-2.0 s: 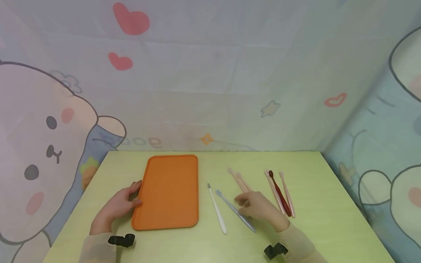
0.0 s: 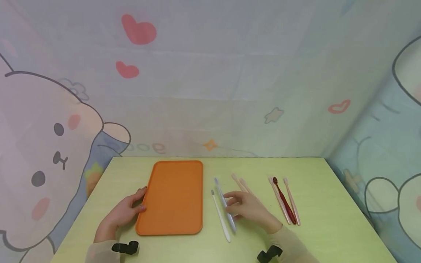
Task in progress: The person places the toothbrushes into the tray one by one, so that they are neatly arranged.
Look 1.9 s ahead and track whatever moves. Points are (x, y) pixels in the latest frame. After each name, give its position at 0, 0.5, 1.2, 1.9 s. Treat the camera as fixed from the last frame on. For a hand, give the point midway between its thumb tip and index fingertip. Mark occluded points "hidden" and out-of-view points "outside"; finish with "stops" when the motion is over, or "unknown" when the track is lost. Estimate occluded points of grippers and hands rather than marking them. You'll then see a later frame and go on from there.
light blue toothbrush: (225, 205) (209, 203) (181, 203) (162, 198)
right hand: (222, 198) (208, 196) (181, 195) (163, 192)

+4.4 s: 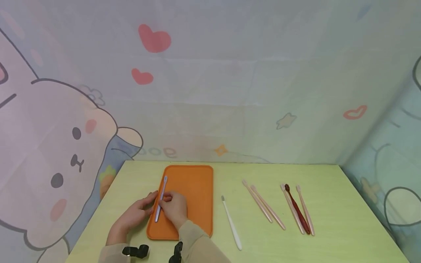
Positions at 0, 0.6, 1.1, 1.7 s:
right hand: (163, 194) (163, 194) (165, 191) (172, 199)

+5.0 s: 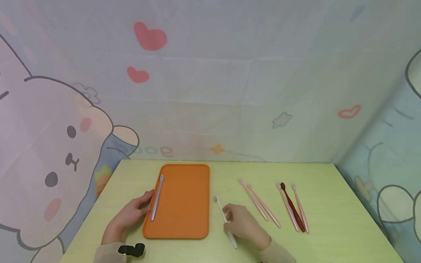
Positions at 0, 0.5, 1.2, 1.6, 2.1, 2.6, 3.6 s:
white toothbrush: (226, 222) (226, 219) (217, 214) (213, 213) (206, 217) (193, 214) (172, 208)
right hand: (222, 213) (222, 210) (213, 205) (210, 203) (204, 207) (191, 204) (172, 199)

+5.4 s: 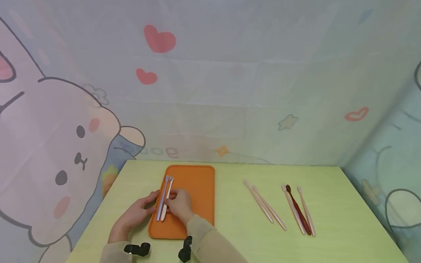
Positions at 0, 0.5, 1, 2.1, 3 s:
right hand: (168, 192) (167, 193) (168, 193) (168, 193) (191, 189)

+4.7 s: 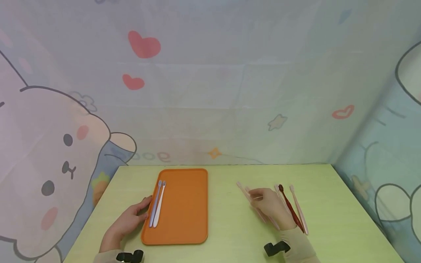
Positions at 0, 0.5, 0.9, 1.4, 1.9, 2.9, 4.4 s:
pale pink toothbrush: (251, 202) (251, 203) (250, 205) (249, 206) (249, 206) (247, 207) (200, 206)
right hand: (246, 193) (247, 196) (246, 198) (244, 199) (244, 200) (243, 200) (198, 200)

